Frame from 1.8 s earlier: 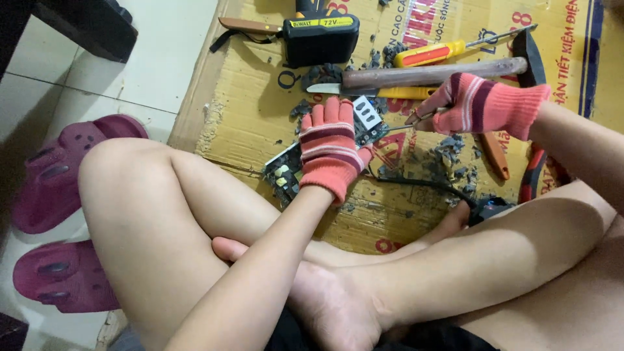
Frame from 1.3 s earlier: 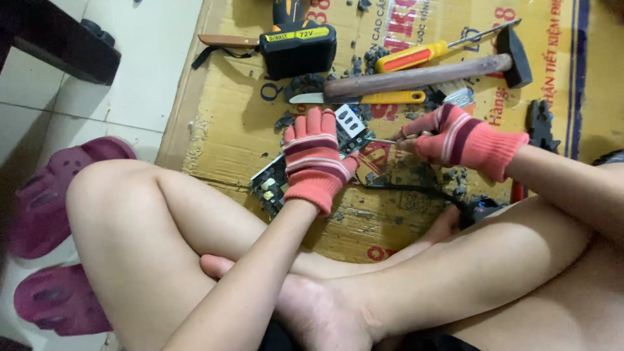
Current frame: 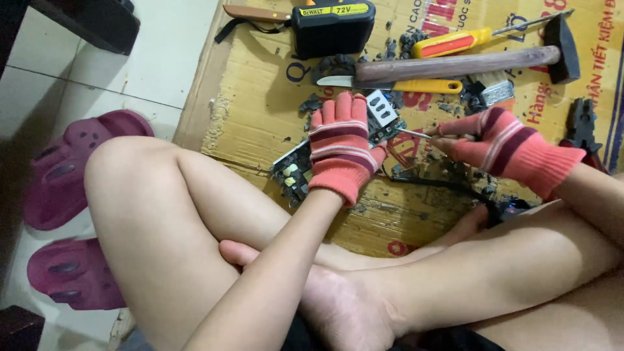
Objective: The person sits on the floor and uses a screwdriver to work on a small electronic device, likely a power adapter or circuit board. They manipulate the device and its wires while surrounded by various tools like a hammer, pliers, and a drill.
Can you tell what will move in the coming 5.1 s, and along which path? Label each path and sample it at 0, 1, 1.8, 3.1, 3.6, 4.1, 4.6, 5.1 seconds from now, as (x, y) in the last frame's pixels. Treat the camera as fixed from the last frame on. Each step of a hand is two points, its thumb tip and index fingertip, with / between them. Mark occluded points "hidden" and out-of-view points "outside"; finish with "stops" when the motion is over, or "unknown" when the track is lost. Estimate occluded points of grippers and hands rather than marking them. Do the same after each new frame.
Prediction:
small screwdriver with pale handle: (435, 137) (433, 142) (408, 144) (439, 154) (445, 143) (438, 147) (414, 145) (401, 134)
circuit board with metal heatsink: (335, 147) (337, 148) (344, 141) (345, 140) (346, 141) (343, 146) (352, 142) (342, 140)
left hand: (382, 144)/(357, 97) (381, 148)/(357, 99) (390, 140)/(366, 96) (394, 141)/(368, 93) (397, 141)/(369, 94) (394, 144)/(368, 98) (393, 133)/(370, 92) (393, 140)/(367, 92)
right hand: (439, 152)/(433, 138) (433, 146)/(428, 144) (412, 141)/(409, 142) (445, 161)/(451, 156) (451, 150)/(464, 140) (439, 151)/(451, 140) (393, 154)/(401, 147) (410, 177)/(414, 159)

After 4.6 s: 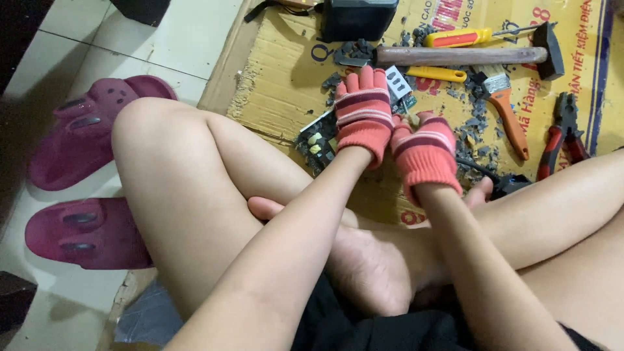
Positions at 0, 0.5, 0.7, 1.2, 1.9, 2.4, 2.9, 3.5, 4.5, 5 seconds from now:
small screwdriver with pale handle: (412, 120) (401, 110) (423, 118) (435, 123) (441, 122) (456, 104) (445, 114) (445, 116) hidden hidden
left hand: (392, 113)/(375, 73) (392, 117)/(373, 71) (392, 117)/(369, 72) (392, 116)/(372, 72) (396, 116)/(378, 72) (395, 113)/(380, 67) (393, 118)/(377, 70) (396, 122)/(379, 74) (403, 120)/(380, 74) (397, 106)/(381, 74)
right hand: (394, 127)/(400, 122) (407, 150)/(410, 134) (411, 138)/(413, 123) (434, 130)/(431, 121) (449, 136)/(439, 119) (464, 121)/(450, 102) (447, 127)/(443, 109) (451, 132)/(443, 112) (418, 145)/(429, 139) (429, 171)/(407, 153)

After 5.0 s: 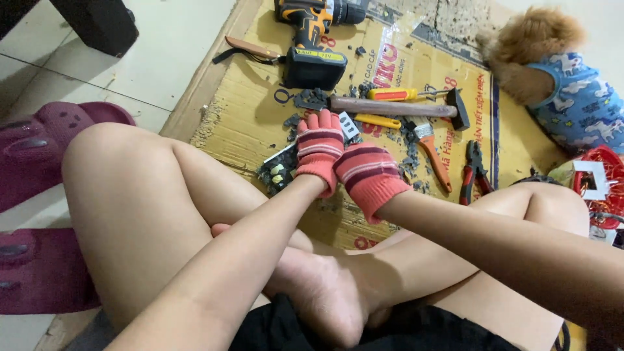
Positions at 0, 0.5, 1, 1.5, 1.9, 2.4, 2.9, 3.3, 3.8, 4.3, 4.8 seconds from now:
small screwdriver with pale handle: hidden hidden (370, 128) (387, 150) (379, 159) (385, 159) (382, 159) (380, 161) stops
left hand: (343, 145)/(329, 118) (341, 155)/(324, 120) (342, 154)/(324, 116) (344, 154)/(327, 115) (343, 157)/(328, 117) stops
right hand: (367, 193)/(351, 180) (375, 127)/(322, 104) (383, 141)/(379, 139) (400, 153)/(394, 151) (385, 164)/(383, 157) (391, 165)/(385, 161) (387, 170)/(380, 161) (384, 170)/(379, 161) (383, 170)/(382, 157) (377, 172)/(374, 163) (379, 172)/(376, 157)

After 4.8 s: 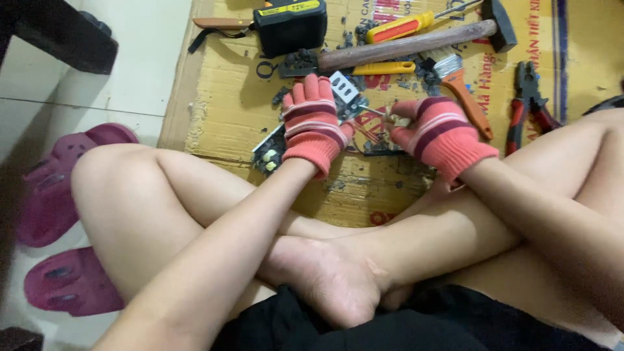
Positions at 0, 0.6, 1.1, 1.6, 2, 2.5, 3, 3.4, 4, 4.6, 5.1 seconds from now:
small screwdriver with pale handle: (390, 118) (392, 117) (379, 117) (388, 124) (399, 109) (407, 103) (405, 101) (404, 98) (399, 110) (384, 118) (374, 111)
right hand: (395, 134)/(391, 114) (398, 135)/(405, 127) (402, 138)/(399, 127) (385, 137)/(393, 123) (392, 121)/(401, 111) (401, 114)/(406, 109) (409, 105)/(405, 94) (400, 106)/(409, 110) (391, 120)/(398, 112) (380, 131)/(392, 117) (384, 148)/(381, 130)

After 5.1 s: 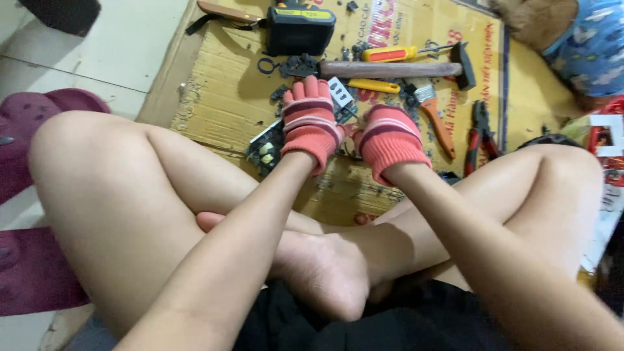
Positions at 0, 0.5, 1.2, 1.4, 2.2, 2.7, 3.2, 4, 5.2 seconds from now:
small screwdriver with pale handle: (359, 119) (368, 119) (382, 119) (386, 130) (384, 131) (377, 130) (371, 131) (363, 132) (358, 143)
left hand: (344, 126)/(320, 86) (335, 124)/(317, 90) (337, 130)/(316, 88) (336, 126)/(317, 84) (336, 135)/(322, 98) (335, 136)/(318, 92) (336, 141)/(322, 96) (347, 132)/(327, 91) (340, 137)/(332, 91)
right hand: (365, 152)/(362, 137) (368, 129)/(340, 110) (391, 119)/(385, 124) (383, 133)/(386, 141) (382, 139)/(383, 132) (388, 141)/(378, 132) (383, 128)/(380, 115) (341, 157)/(341, 139) (341, 154)/(353, 147)

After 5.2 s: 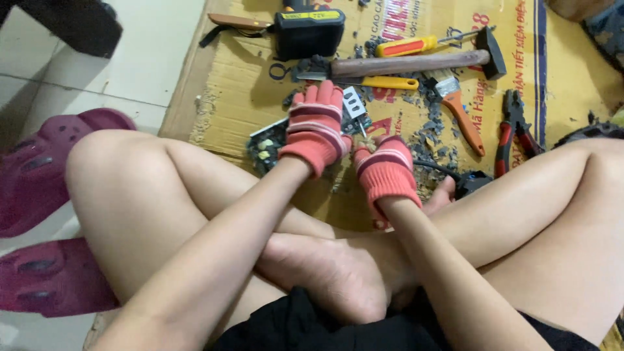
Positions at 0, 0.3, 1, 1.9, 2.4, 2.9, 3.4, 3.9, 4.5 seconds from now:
small screwdriver with pale handle: (368, 142) (380, 142) (417, 143) (423, 131) (387, 142) (385, 138) (385, 135) (405, 130) (407, 141)
left hand: (347, 138)/(336, 90) (343, 135)/(333, 90) (336, 148)/(343, 108) (371, 146)/(349, 98) (368, 138)/(341, 94) (360, 131)/(342, 98) (358, 133)/(347, 95) (357, 134)/(346, 94) (354, 137)/(342, 94)
right hand: (349, 155)/(363, 148) (388, 161)/(390, 140) (417, 160)/(428, 148) (409, 151)/(410, 135) (391, 151)/(392, 146) (383, 148)/(383, 139) (388, 148)/(388, 137) (412, 141)/(406, 128) (406, 151)/(407, 135)

